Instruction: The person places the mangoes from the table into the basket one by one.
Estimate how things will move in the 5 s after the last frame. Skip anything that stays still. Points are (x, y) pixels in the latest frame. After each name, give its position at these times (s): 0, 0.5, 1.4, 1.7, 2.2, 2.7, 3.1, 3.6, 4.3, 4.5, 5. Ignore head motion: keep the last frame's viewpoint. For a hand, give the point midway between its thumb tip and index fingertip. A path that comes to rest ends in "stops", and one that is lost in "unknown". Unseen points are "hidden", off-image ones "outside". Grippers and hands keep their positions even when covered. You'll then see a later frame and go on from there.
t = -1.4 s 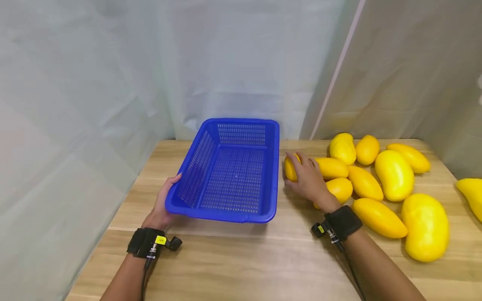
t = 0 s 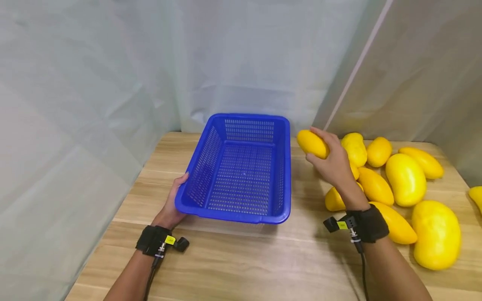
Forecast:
small orange-yellow mango: (313, 144) (291, 149) (251, 183) (244, 193) (246, 199) (243, 204) (243, 203) (243, 205) (243, 204) (245, 203) (247, 201)
left hand: (187, 172) (186, 171) (187, 171) (186, 171) (186, 172) (185, 172) (186, 170) (188, 170) (194, 154) stops
right hand: (302, 141) (280, 144) (237, 183) (230, 194) (233, 199) (233, 201) (233, 201) (233, 201) (230, 201) (230, 197) (264, 166)

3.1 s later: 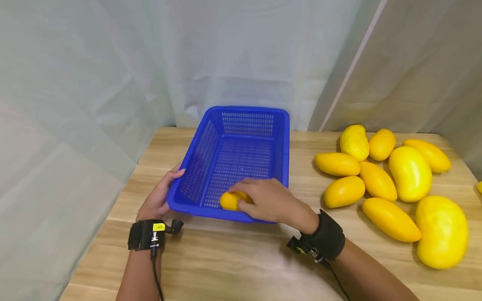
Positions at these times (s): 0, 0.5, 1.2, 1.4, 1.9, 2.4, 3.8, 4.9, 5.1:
oblong orange-yellow mango: (337, 164) (337, 164) (337, 164) (337, 164) (337, 164) (337, 164) (331, 176) stops
left hand: (178, 165) (180, 164) (188, 148) stops
right hand: (224, 198) (225, 199) (222, 198) (222, 194) (257, 162) (285, 161) (314, 174) (318, 172) (317, 171)

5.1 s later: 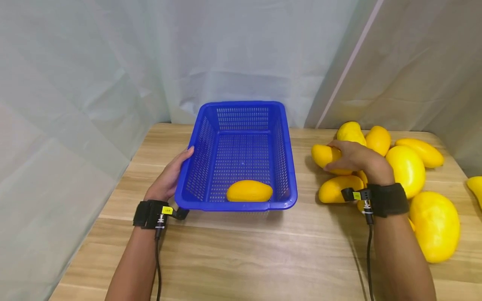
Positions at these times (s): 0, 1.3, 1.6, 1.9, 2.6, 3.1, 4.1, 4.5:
oblong orange-yellow mango: (331, 158) (334, 151) (335, 147) (334, 143) (326, 139) (318, 138) (294, 147) (284, 149)
right hand: (318, 157) (322, 150) (322, 146) (322, 143) (314, 137) (307, 139) (283, 148) (275, 150)

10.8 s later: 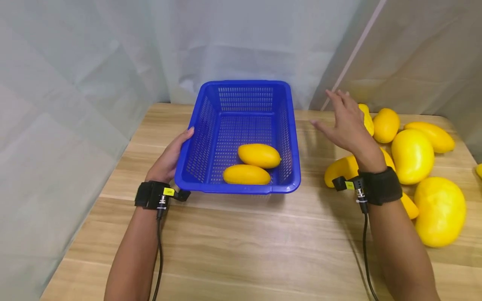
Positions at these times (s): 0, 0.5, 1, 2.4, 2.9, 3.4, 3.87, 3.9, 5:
plump bright yellow mango: (362, 121) (362, 121) (357, 122) (343, 122) (336, 122) (331, 122) (326, 122) (325, 122) (325, 111)
right hand: (312, 106) (334, 103) (340, 108) (335, 111) (329, 114) unknown

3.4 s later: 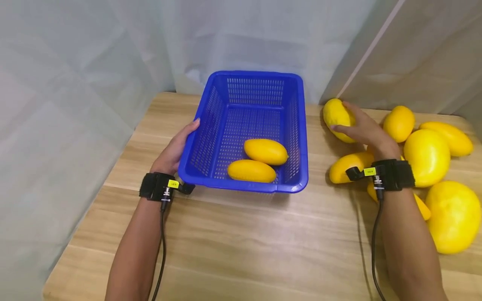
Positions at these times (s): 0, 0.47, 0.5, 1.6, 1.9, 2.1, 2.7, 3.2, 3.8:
plump bright yellow mango: (345, 121) (339, 121) (338, 120) (339, 109) (338, 103) (335, 103) (329, 107) (320, 108) (302, 110)

